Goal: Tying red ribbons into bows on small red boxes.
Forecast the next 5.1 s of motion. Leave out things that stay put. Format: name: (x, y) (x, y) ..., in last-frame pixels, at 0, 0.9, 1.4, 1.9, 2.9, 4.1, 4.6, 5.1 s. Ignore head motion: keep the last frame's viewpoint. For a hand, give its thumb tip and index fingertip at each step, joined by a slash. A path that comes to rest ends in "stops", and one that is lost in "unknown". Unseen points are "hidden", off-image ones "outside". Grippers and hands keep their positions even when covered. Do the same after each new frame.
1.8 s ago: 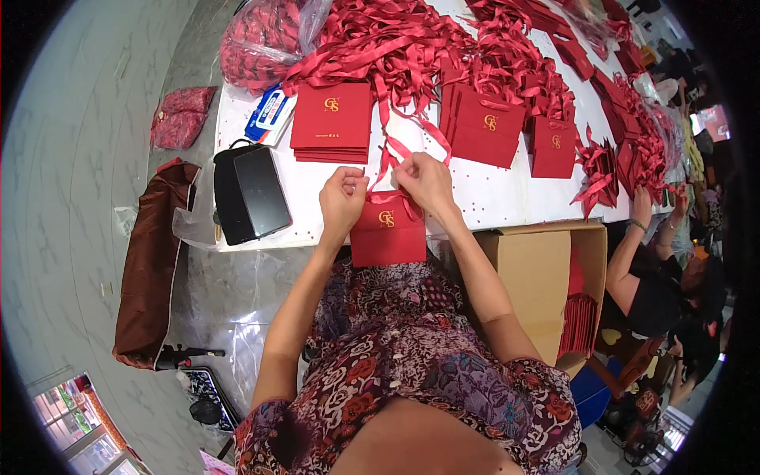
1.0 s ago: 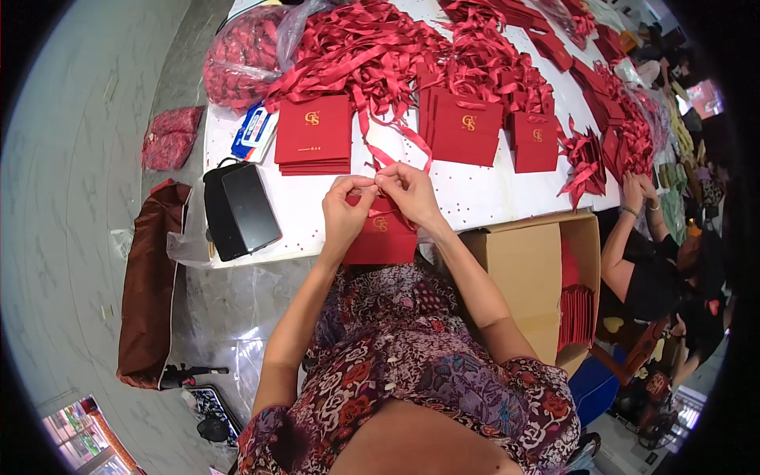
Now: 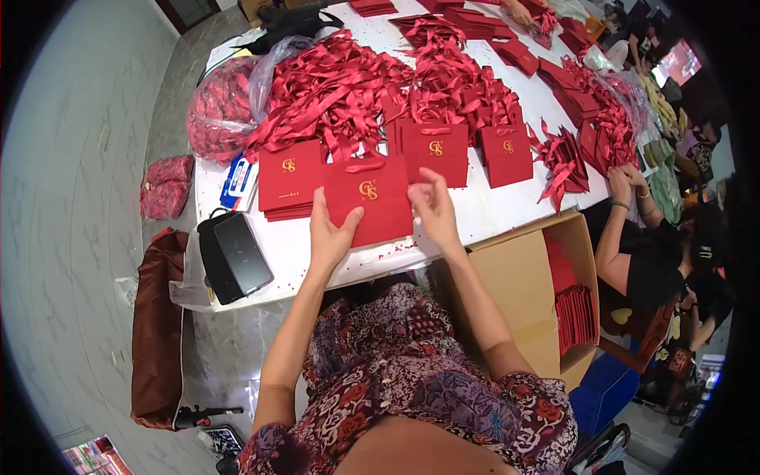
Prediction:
red paper gift bag with gold logo: (368, 201) (448, 162) stops
red paper gift bag with gold logo: (290, 173) (290, 173) (313, 211) (348, 254) (354, 258) (342, 260) (353, 264) (354, 265)
red satin ribbon: (355, 186) (355, 186) (349, 211) (332, 243) (395, 241) (378, 253) (364, 243) (337, 268)
left hand: (364, 210)/(345, 184) (346, 213)/(338, 182) (332, 244)/(337, 222) (364, 260)/(359, 238) (357, 231)/(357, 225) (365, 240)/(364, 235) (360, 232)/(349, 226) (339, 253)/(326, 236)
right hand: (414, 190)/(421, 171) (404, 172)/(403, 160) (384, 178)/(384, 175) (434, 188)/(434, 184) (368, 227)/(375, 224) (359, 216)/(363, 219) (376, 198)/(383, 196) (362, 232)/(365, 227)

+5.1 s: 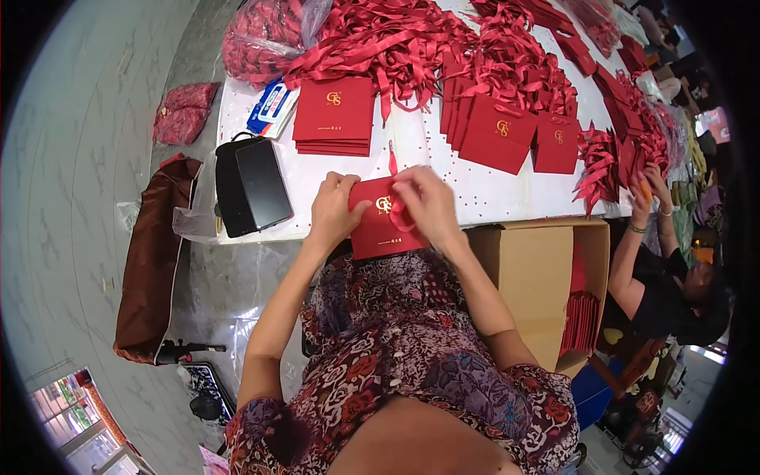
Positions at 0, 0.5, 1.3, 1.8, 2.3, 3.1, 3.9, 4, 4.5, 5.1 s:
red paper gift bag with gold logo: (387, 217) (389, 220) (395, 220) (391, 222) (388, 223) (391, 220) (389, 202) (387, 203) (361, 216) (381, 213)
red satin ribbon: (399, 215) (392, 194) (388, 208) (395, 209) (392, 200) (394, 186) (428, 144) (424, 146) (370, 159) (391, 147)
red satin ribbon: hidden hidden hidden hidden hidden hidden hidden hidden (388, 103) (423, 113)
left hand: (367, 203)/(357, 182) (368, 195)/(369, 184) (377, 189)/(371, 182) (382, 193)/(382, 188) (379, 183)/(370, 178) (396, 168)/(393, 166) (379, 220)/(375, 202) (379, 220)/(375, 203) (362, 241)/(366, 200) (390, 206)/(389, 176)
right hand: (400, 185)/(404, 181) (378, 196)/(383, 194) (390, 181)/(391, 175) (383, 177)/(383, 180) (402, 158)/(413, 161) (402, 162)/(407, 161) (438, 122)/(441, 124) (439, 121)/(442, 125) (391, 122)/(388, 114) (471, 147)/(470, 149)

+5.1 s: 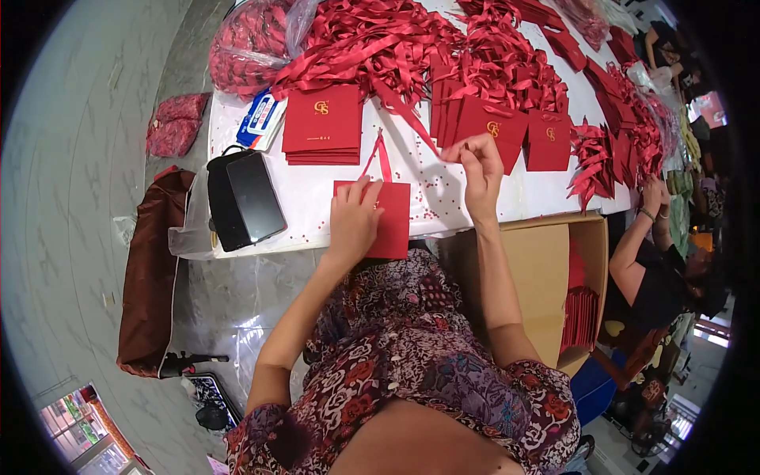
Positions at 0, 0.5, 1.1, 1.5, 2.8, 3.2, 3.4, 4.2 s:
red paper gift bag with gold logo: (373, 220) (375, 220) (376, 223) (375, 227) (373, 218) (372, 209) (374, 205) (380, 201)
red satin ribbon: (410, 119) (447, 251) (396, 193) (392, 197) (397, 203) (389, 187) (395, 197) (404, 179)
left hand: (382, 212)/(380, 183) (382, 202)/(380, 179) (384, 197)/(388, 188) (383, 200)/(385, 189) (383, 187)/(377, 179) (398, 194)/(385, 181) (389, 220)/(385, 210) (362, 204)/(360, 200)
right hand: (460, 150)/(458, 152) (406, 201)/(409, 204) (394, 193)/(402, 195) (388, 197)/(399, 195) (396, 209)/(407, 206) (387, 163)/(386, 174) (403, 161)/(403, 170) (369, 214)/(368, 204)

